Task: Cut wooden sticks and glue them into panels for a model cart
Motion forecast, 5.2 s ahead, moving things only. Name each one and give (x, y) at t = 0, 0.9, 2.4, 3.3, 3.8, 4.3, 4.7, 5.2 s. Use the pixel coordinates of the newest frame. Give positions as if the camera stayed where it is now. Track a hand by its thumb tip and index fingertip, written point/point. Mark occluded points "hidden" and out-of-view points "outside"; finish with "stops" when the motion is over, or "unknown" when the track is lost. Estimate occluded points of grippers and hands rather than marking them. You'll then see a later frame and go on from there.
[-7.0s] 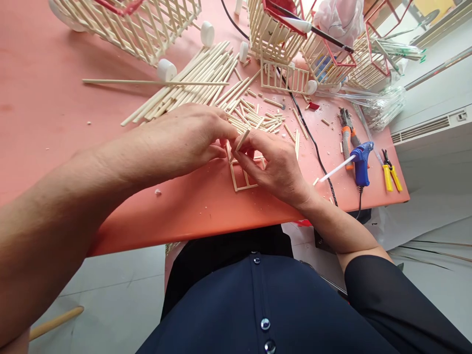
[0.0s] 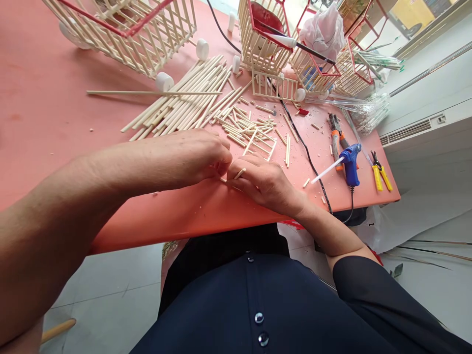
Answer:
left hand: (219, 176)/(212, 178) (225, 157)/(224, 162) (245, 167)/(230, 171) (249, 166)/(228, 167) (253, 163)/(229, 164) (246, 162)/(229, 164) stops
right hand: (229, 177)/(236, 190) (228, 174)/(235, 187) (224, 179)/(226, 175) (228, 178)/(225, 172) (225, 179)/(218, 164) (225, 177)/(222, 171) stops

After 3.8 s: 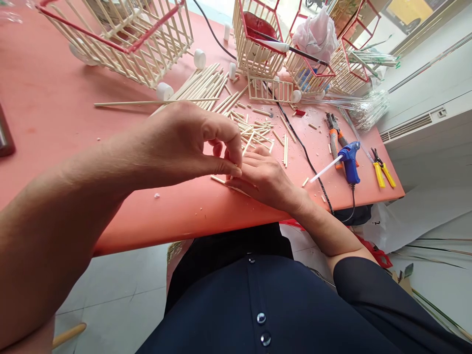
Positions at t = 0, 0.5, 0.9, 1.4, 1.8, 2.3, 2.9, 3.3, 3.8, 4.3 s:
left hand: (249, 164)/(227, 165) (243, 163)/(227, 166) (243, 165)/(225, 166) (243, 166)/(226, 167) (239, 173)/(241, 162) (233, 168)/(227, 173) stops
right hand: (224, 180)/(217, 166) (224, 178)/(221, 173) (223, 177)/(224, 177) (222, 178)/(222, 177) (222, 176)/(228, 181) (217, 178)/(219, 176) (217, 178)/(220, 176) (216, 178)/(221, 174) (215, 181)/(219, 173) (211, 180)/(218, 172)

